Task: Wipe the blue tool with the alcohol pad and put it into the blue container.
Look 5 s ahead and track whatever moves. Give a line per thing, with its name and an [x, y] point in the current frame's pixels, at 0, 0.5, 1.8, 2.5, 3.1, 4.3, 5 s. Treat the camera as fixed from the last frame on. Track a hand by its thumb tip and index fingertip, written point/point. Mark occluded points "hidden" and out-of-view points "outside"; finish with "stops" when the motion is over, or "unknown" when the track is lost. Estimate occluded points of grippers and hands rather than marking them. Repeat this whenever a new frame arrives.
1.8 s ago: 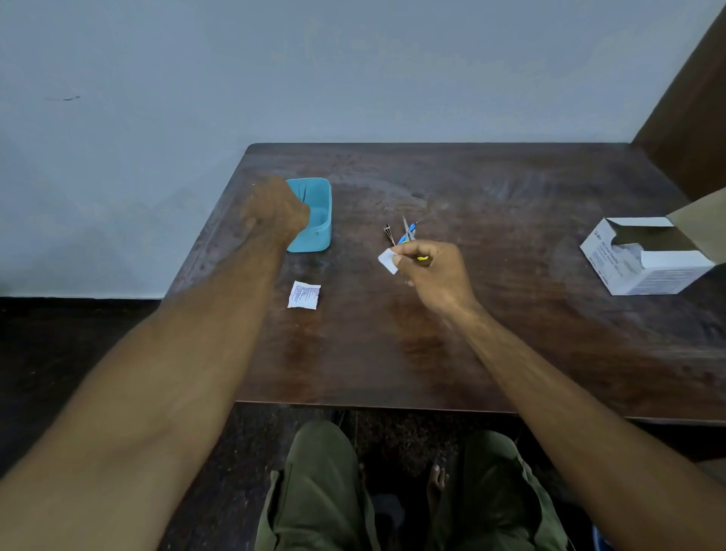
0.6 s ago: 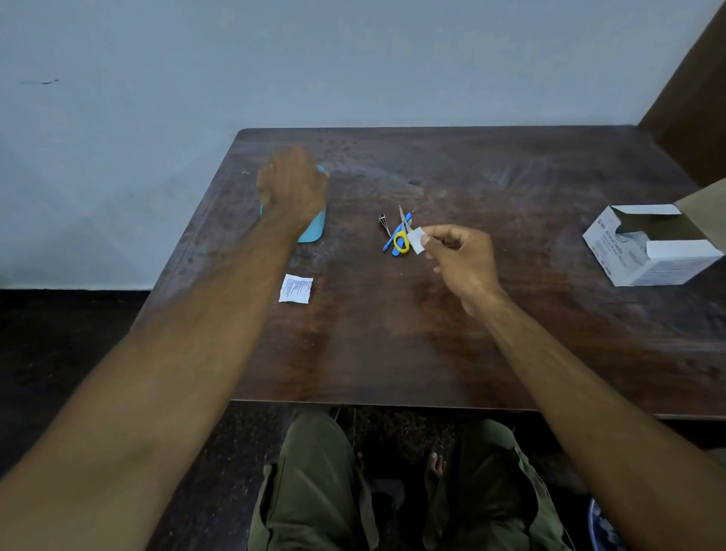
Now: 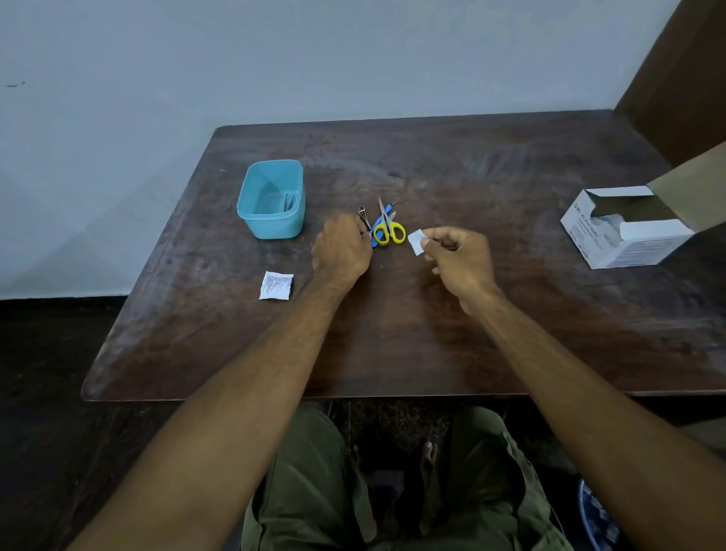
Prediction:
white alcohol pad: [416, 242] [417, 246] [386, 249] [377, 257] [402, 228] [395, 237] [385, 255]
slim blue manicure tool: [380, 220] [374, 223] [394, 251] [392, 243] [396, 258] stops
left hand: [365, 232]/[365, 233] [364, 235]/[354, 237] [385, 276]/[389, 273] [376, 273]/[384, 268] [379, 276]/[395, 276] [381, 277]/[388, 273] [382, 278]/[387, 274]
right hand: [425, 239]/[419, 233] [426, 244]/[420, 237] [391, 260]/[395, 264] [395, 269]/[385, 269] [418, 237]/[405, 229] [410, 245]/[396, 240] [399, 261]/[385, 254]

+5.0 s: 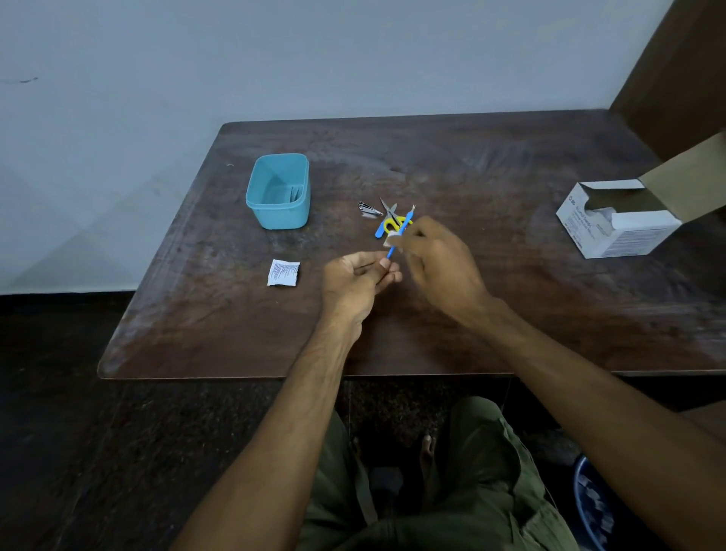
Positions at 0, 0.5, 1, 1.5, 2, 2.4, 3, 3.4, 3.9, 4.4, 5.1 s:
white alcohol pad: [389, 241] [380, 237] [378, 239] [379, 237] [398, 234] [404, 238] [396, 260] [394, 256] [392, 270] [390, 278] [390, 222]
slim blue manicure tool: [400, 234] [395, 225] [395, 227] [395, 226] [400, 236] [403, 231] [393, 243] [391, 237] [384, 240] [383, 241] [389, 256]
left hand: [385, 264]/[390, 261] [375, 254]/[381, 243] [373, 254]/[375, 245] [373, 256]/[379, 247] [389, 266]/[394, 258] [402, 259]/[406, 259] [388, 215]/[391, 217] [385, 206]/[389, 210] [376, 210]/[379, 213] [383, 220]/[392, 228] [392, 240]/[401, 249]
right hand: [402, 246]/[388, 241] [389, 243]/[374, 237] [386, 249]/[372, 241] [387, 251]/[377, 244] [405, 238]/[394, 229] [404, 238]/[399, 231] [400, 261]/[394, 255] [396, 256]/[391, 250] [395, 269]/[389, 261] [393, 279]/[390, 273] [406, 225]/[393, 222]

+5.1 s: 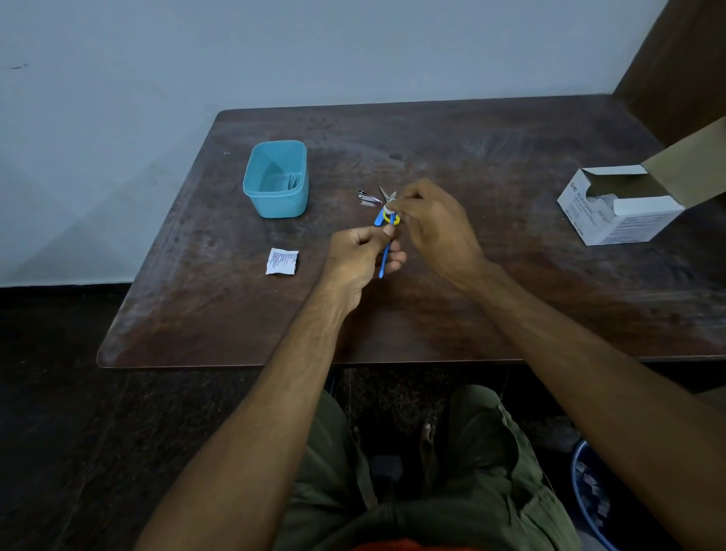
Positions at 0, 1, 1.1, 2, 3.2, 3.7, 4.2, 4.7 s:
white alcohol pad: [389, 209] [392, 222] [397, 217] [398, 219] [387, 218] [386, 226] stops
slim blue manicure tool: [388, 243] [385, 249] [388, 247] [390, 245] [285, 168] [270, 161] [278, 176] [279, 182]
left hand: [391, 227]/[400, 236] [397, 237]/[396, 241] [398, 237]/[398, 242] [394, 224]/[404, 240] [281, 182]/[287, 189] [263, 173]/[248, 163] [276, 182]/[253, 167] [272, 181]/[250, 167]
right hand: [406, 211]/[392, 208] [418, 244]/[399, 229] [418, 233]/[401, 217] [399, 222]/[400, 222] [390, 214]/[393, 212] [389, 220]/[391, 219] stops

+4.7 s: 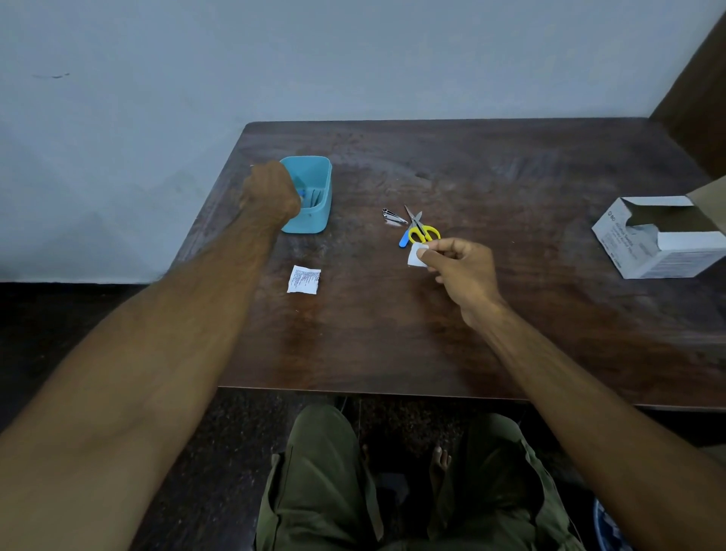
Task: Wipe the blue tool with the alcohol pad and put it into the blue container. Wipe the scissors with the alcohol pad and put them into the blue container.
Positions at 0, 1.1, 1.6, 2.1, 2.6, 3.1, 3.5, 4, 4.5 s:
white alcohol pad: [416, 255] [443, 257] [447, 256] [452, 252] [430, 243] [430, 241] [453, 225] [430, 223] [438, 213]
yellow-handled scissors: [421, 228] [421, 228] [421, 228] [427, 228] [419, 235] [428, 230] [430, 239] [433, 239] [439, 245]
left hand: [298, 197]/[276, 182] [409, 235]/[398, 235] [435, 235]/[423, 230] [421, 234]/[414, 237] [413, 253]/[412, 251] [409, 236]/[410, 236] [416, 247]/[418, 250] [422, 247]/[421, 250] [425, 251]/[427, 255]
right hand: [419, 249]/[421, 248] [446, 251]/[449, 251] [451, 252]/[453, 251] [456, 248]/[460, 247] [431, 239]/[435, 238] [433, 237]/[436, 237] [461, 220]/[460, 220] [441, 241]/[434, 230] [456, 225]/[443, 221]

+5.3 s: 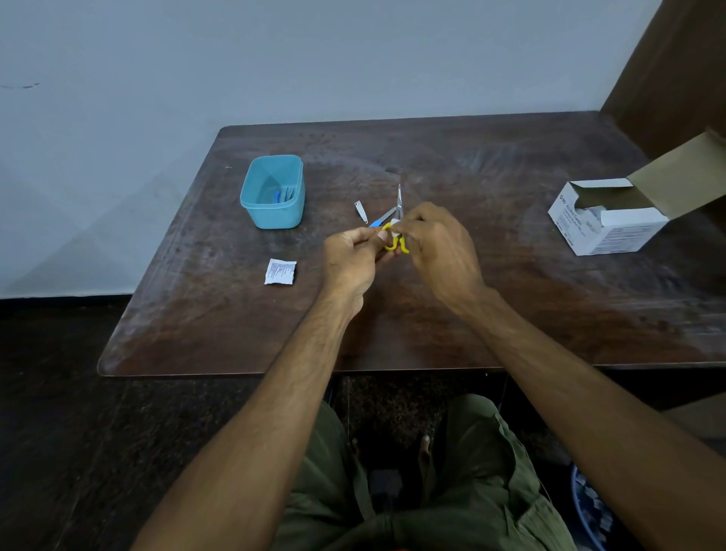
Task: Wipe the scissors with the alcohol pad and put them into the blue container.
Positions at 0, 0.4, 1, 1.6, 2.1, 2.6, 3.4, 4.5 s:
white alcohol pad: [395, 224] [395, 221] [399, 218] [399, 209] [406, 202] [400, 234] [395, 243] [385, 235]
left hand: [386, 234]/[394, 233] [383, 240]/[391, 238] [381, 241]/[390, 239] [380, 245]/[387, 245] [384, 244]/[391, 242] [376, 239]/[388, 241] [371, 235]/[380, 236] [389, 251]/[396, 242]
right hand: [405, 240]/[395, 232] [413, 237]/[401, 228] [410, 239]/[405, 224] [409, 226]/[407, 220] [419, 214]/[414, 206] [417, 251]/[402, 243] [413, 257]/[398, 248] [391, 248]/[385, 243]

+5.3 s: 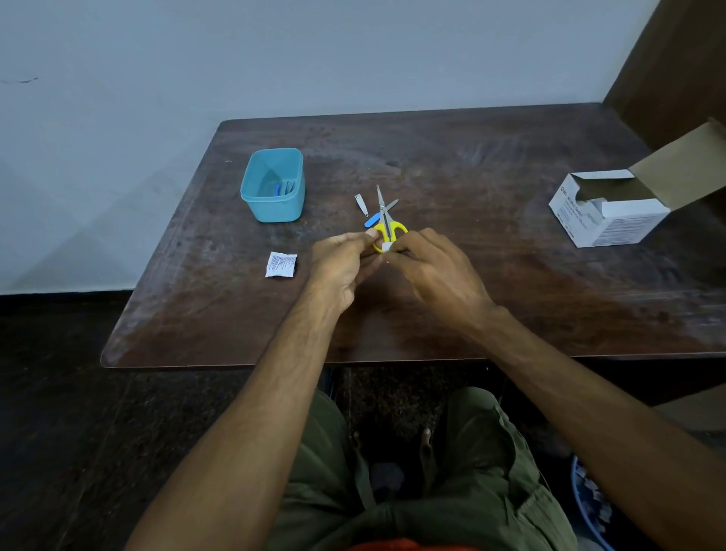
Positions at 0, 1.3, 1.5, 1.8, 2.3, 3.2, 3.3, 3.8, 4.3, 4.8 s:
white alcohol pad: [387, 247] [392, 245] [414, 225] [406, 229] [407, 223] [393, 208] [389, 214] [401, 197] [390, 227] [391, 231]
left hand: [376, 233]/[381, 235] [370, 231]/[377, 236] [370, 231]/[376, 235] [374, 234]/[383, 238] [396, 248]/[400, 210] [396, 247]/[391, 229] [400, 248]/[394, 229] [399, 257]/[396, 238] [396, 251]/[394, 232] [396, 250]/[394, 230]
right hand: [407, 261]/[392, 256] [409, 253]/[391, 247] [427, 226]/[413, 215] [410, 226]/[405, 223] [410, 221]/[407, 216] [408, 214]/[398, 210] [397, 228]/[393, 221] [420, 212]/[407, 203] [400, 240]/[385, 232] [409, 250]/[397, 238]

